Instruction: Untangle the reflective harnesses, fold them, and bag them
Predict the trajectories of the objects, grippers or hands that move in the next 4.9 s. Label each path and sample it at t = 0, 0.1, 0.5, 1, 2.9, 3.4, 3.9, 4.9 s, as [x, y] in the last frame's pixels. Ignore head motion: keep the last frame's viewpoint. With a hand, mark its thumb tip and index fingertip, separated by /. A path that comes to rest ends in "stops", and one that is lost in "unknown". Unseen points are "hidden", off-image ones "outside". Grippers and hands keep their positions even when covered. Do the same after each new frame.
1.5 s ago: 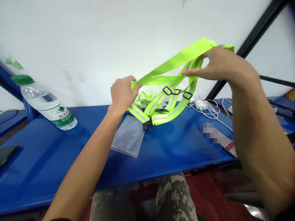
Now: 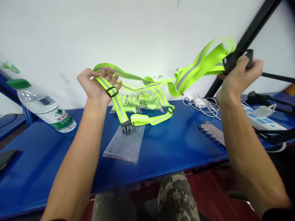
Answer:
neon yellow reflective harness: [161, 91] [161, 92] [174, 109] [166, 116] [164, 92] [150, 113] [149, 116] [143, 108]
left hand: [97, 60]/[116, 70] [105, 67]/[121, 73] [132, 88]/[132, 95] [136, 89]/[130, 102] [56, 66]/[42, 56] [126, 73]/[108, 66] [128, 80]/[124, 76] unknown
right hand: [242, 63]/[238, 57] [243, 58]/[238, 54] [282, 48]/[249, 49] [185, 80]/[185, 87] unknown

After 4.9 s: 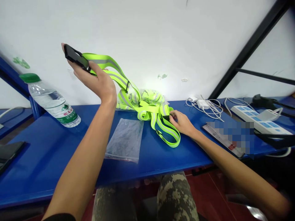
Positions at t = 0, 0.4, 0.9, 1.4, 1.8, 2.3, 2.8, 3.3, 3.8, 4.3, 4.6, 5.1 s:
neon yellow reflective harness: [146, 107] [147, 103] [150, 108] [160, 119] [160, 120] [160, 120] [163, 121] [164, 122] [164, 122] [165, 124] [165, 124] [154, 116]
right hand: [168, 119]/[168, 118] [211, 77]/[214, 77] [190, 83]/[198, 84] [170, 107]/[174, 103] [167, 102]/[168, 98] [168, 103]/[171, 101] [168, 110]/[170, 108] [168, 115]/[173, 115] [170, 114]/[179, 114] [172, 114]/[177, 114] [170, 113]/[174, 114] [167, 107]/[170, 101]

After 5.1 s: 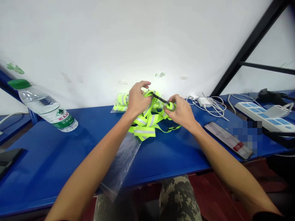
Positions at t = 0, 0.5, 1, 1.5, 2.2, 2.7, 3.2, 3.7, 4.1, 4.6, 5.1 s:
neon yellow reflective harness: [152, 118] [156, 105] [160, 105] [157, 113] [158, 106] [160, 84] [158, 107] [158, 110] [157, 106] [159, 107] [179, 94]
left hand: [147, 97]/[152, 85] [121, 84]/[122, 80] [129, 91]/[128, 92] [130, 99]/[127, 89] [131, 79]/[131, 77] [115, 54]/[111, 46] [139, 80]/[134, 73] [157, 103]/[152, 80] [151, 89]/[152, 80] [132, 75]/[131, 80] [121, 68]/[108, 39]
right hand: [165, 108]/[168, 101] [198, 90]/[198, 85] [208, 83]/[207, 73] [191, 98]/[195, 96] [201, 81]/[205, 79] [234, 39]/[240, 33] unknown

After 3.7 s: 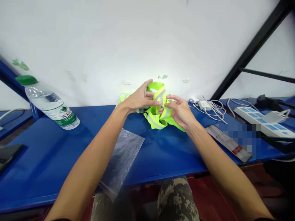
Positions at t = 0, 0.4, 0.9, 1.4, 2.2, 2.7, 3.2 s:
neon yellow reflective harness: [160, 110] [160, 107] [162, 108] [182, 96] [167, 111] [152, 104] [173, 99]
left hand: [160, 104]/[156, 81] [155, 90]/[156, 82] [137, 75]/[136, 81] [128, 69]/[117, 41] [169, 99]/[166, 101] [122, 64]/[128, 73] [113, 65]/[117, 80]
right hand: [162, 105]/[165, 100] [171, 109]/[171, 100] [181, 94]/[175, 92] [205, 64]/[201, 67] [169, 120]/[169, 112] [169, 127]/[174, 123] [203, 81]/[199, 85]

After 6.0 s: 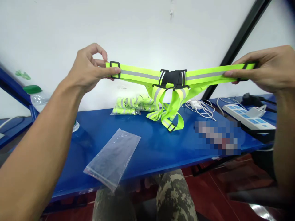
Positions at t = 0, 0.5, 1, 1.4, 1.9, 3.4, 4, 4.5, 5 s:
neon yellow reflective harness: [170, 90] [173, 44] [162, 125] [165, 125] [161, 123] [159, 122] [157, 120] [162, 118] [165, 122]
left hand: [123, 71]/[115, 64] [115, 35]/[109, 21] [144, 138]/[140, 130] [164, 140]/[159, 138] [174, 148]/[162, 134] [153, 125]/[151, 125] [131, 132]/[126, 127] [164, 129]/[164, 123] [164, 141]/[171, 133]

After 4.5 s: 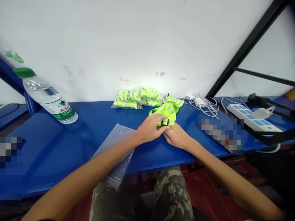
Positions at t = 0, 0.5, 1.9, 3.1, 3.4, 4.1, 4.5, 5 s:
neon yellow reflective harness: [166, 113] [168, 117] [165, 119] [169, 123] [165, 125] [159, 123] [158, 122] [157, 119]
left hand: [168, 124]/[168, 119] [167, 137]/[174, 129] [161, 120]/[157, 130] [160, 123]/[162, 116] [162, 125]/[166, 122] [153, 123]/[158, 122] [158, 119]/[154, 119] [154, 113]/[153, 120]
right hand: [162, 131]/[159, 131] [174, 141]/[169, 138] [169, 133]/[165, 129] [177, 117]/[178, 111] [163, 118]/[158, 119] [162, 130]/[161, 128] [160, 141]/[156, 130] [163, 122]/[161, 124]

